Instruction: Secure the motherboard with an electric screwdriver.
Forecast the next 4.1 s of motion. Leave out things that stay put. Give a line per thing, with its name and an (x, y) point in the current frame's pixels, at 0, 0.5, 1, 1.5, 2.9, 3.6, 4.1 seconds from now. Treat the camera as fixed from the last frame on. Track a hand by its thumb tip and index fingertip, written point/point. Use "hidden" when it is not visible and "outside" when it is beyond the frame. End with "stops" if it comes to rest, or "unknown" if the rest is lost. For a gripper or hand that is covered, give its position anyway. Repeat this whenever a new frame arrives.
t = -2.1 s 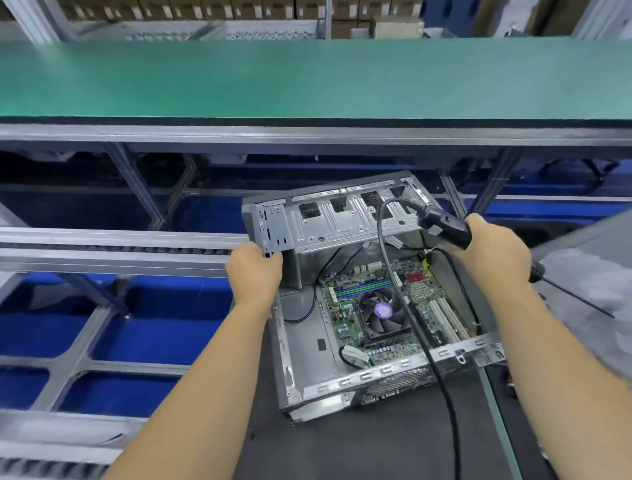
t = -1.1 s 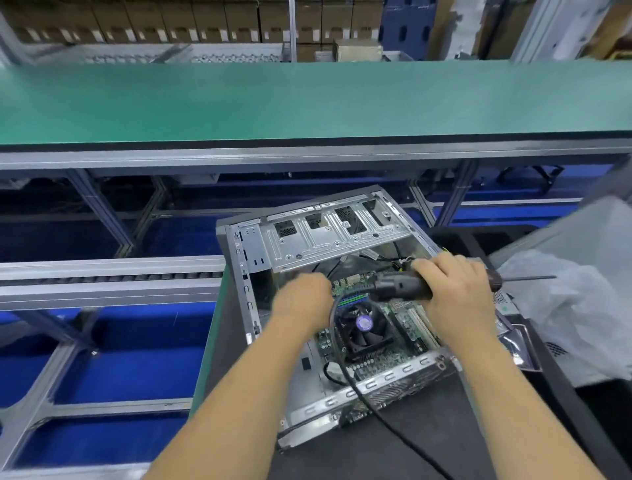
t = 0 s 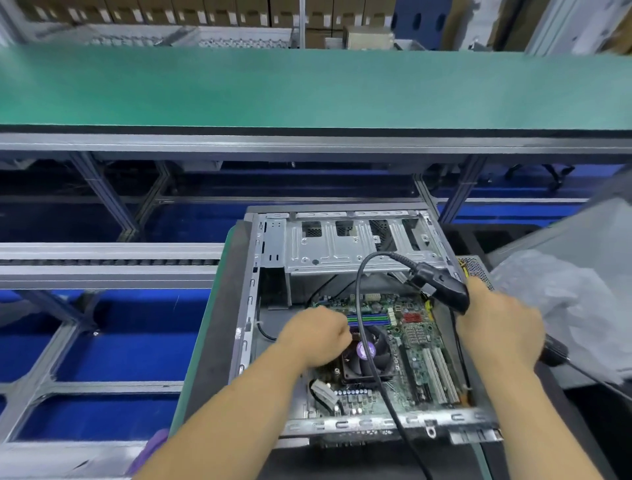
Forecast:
black corded electric screwdriver: (489, 312) (477, 304) (470, 240) (521, 201) (496, 213) (485, 205) (454, 218)
left hand: (344, 325)/(329, 337) (326, 301)/(313, 314) (326, 311)/(332, 304) (327, 306)/(333, 300) (329, 298)/(336, 302) (334, 308)/(342, 311) (314, 302)/(321, 311)
right hand: (475, 319)/(476, 309) (453, 303)/(462, 298) (436, 211)/(457, 203) (483, 169)/(472, 182) (456, 183)/(463, 200) (436, 181)/(438, 202) (393, 212)/(406, 232)

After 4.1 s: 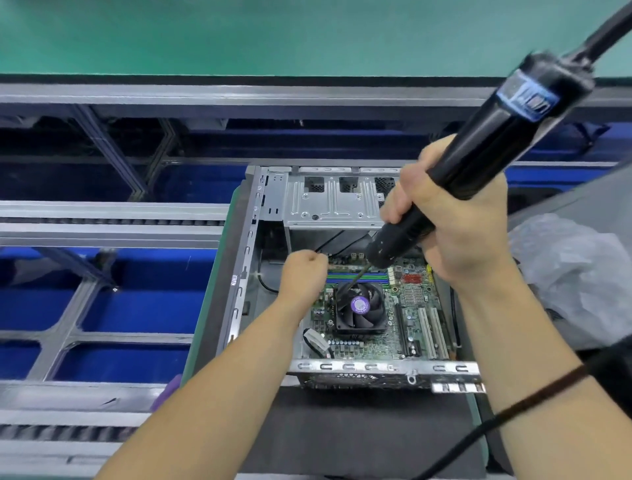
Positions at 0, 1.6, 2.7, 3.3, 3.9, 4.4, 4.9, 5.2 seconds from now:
black corded electric screwdriver: (469, 166) (367, 245) hidden hidden (503, 180) (607, 195) (631, 173) (620, 169)
left hand: (319, 262)/(325, 270) (318, 327)/(314, 328) unknown
right hand: (401, 159)/(414, 183) (320, 261)/(339, 256) unknown

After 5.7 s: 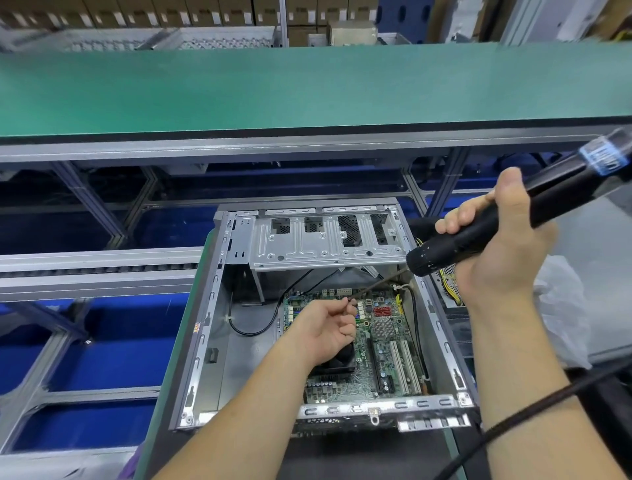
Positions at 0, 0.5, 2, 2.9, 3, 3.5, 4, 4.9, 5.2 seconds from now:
black corded electric screwdriver: (515, 208) (518, 213) (439, 264) (427, 288) (425, 289) (426, 306) (427, 317) (486, 247) (496, 205)
left hand: (352, 309)/(358, 307) (349, 303)/(350, 304) (366, 305)/(356, 323) (358, 309)/(349, 320) (359, 310)/(349, 319) (359, 310)/(350, 322) (361, 309)/(354, 319) (348, 287)/(363, 286) (344, 290)/(346, 279)
right hand: (494, 173)/(485, 197) (502, 175)/(487, 204) (392, 259)/(394, 272) (384, 312)/(391, 288) (382, 314)/(387, 284) (384, 327)/(396, 325) (386, 352)/(396, 340) (445, 245)/(442, 258) (461, 185)/(463, 210)

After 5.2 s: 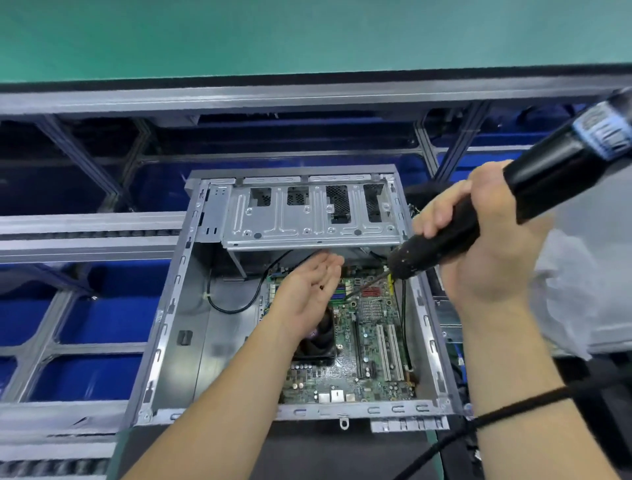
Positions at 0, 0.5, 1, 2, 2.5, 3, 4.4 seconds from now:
black corded electric screwdriver: (509, 198) (549, 185) (551, 191) (557, 192) (563, 197) (563, 190) (441, 293)
left hand: (328, 272)/(331, 260) (338, 279)/(342, 274) (339, 282)/(343, 273) (347, 286)/(351, 280) (351, 288)/(357, 281) (343, 264)/(354, 276) (350, 283)/(340, 301)
right hand: (465, 167)/(463, 202) (527, 134)/(511, 174) (530, 134)/(510, 177) (533, 140)/(512, 175) (546, 146)/(510, 178) (543, 139)/(508, 171) (392, 305)/(399, 306)

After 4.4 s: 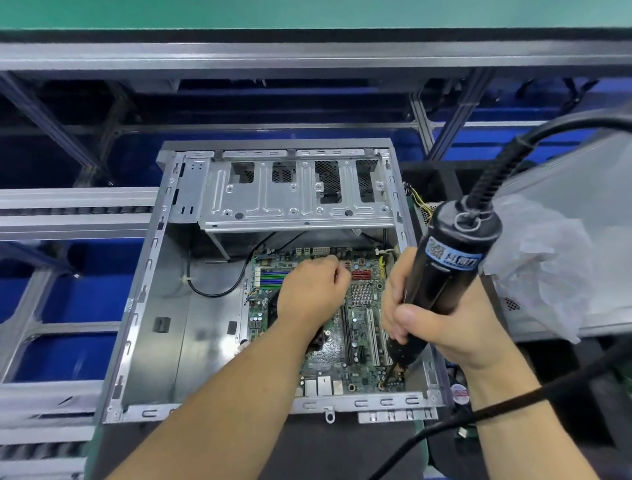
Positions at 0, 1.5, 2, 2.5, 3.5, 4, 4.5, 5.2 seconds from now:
black corded electric screwdriver: (439, 285) (437, 304) (449, 311) (458, 282) hidden (410, 327) (428, 332) outside
left hand: (340, 266)/(329, 285) (340, 265)/(328, 286) (339, 266)/(329, 286) (339, 264)/(329, 285) (264, 262)/(275, 260) (264, 289)/(274, 281) (248, 232)/(263, 229) (208, 277)/(200, 306)
right hand: (384, 299)/(391, 298) (378, 330)/(387, 320) (386, 335)/(397, 323) (404, 298)/(403, 285) unknown

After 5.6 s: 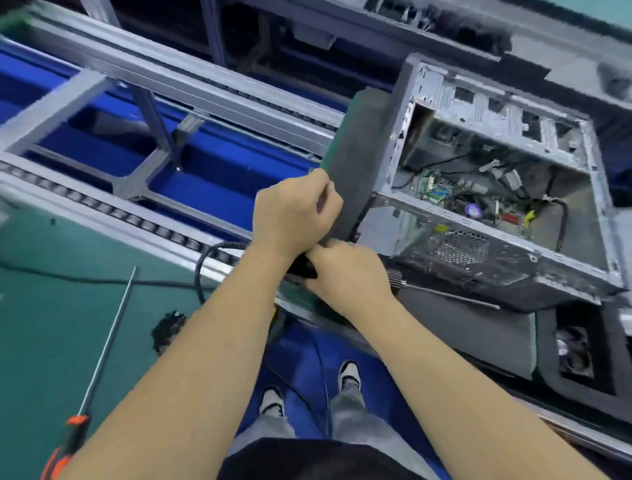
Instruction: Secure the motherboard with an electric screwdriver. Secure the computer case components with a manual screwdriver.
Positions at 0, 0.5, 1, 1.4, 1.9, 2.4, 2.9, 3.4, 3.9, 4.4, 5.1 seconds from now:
black corded electric screwdriver: (331, 270) (148, 325) (103, 374) (62, 373) (80, 353) (105, 325) hidden hidden hidden hidden hidden
long orange-handled screwdriver: (87, 401) (87, 401) (87, 401) outside outside (321, 134) outside outside outside outside outside
left hand: (324, 184)/(313, 202) (138, 268)/(139, 279) (118, 340)/(101, 346) (36, 329)/(39, 327) (70, 236)/(73, 243) (289, 82)/(292, 85) (468, 160)/(479, 144) (438, 161)/(439, 167) (448, 157)/(449, 163) (436, 163)/(436, 157) (435, 167)/(440, 161)
right hand: (300, 272)/(308, 254) (148, 338)/(143, 327) (129, 381)/(100, 391) (85, 385)/(51, 391) (122, 328)/(100, 330) (334, 195)/(335, 147) outside outside outside outside outside

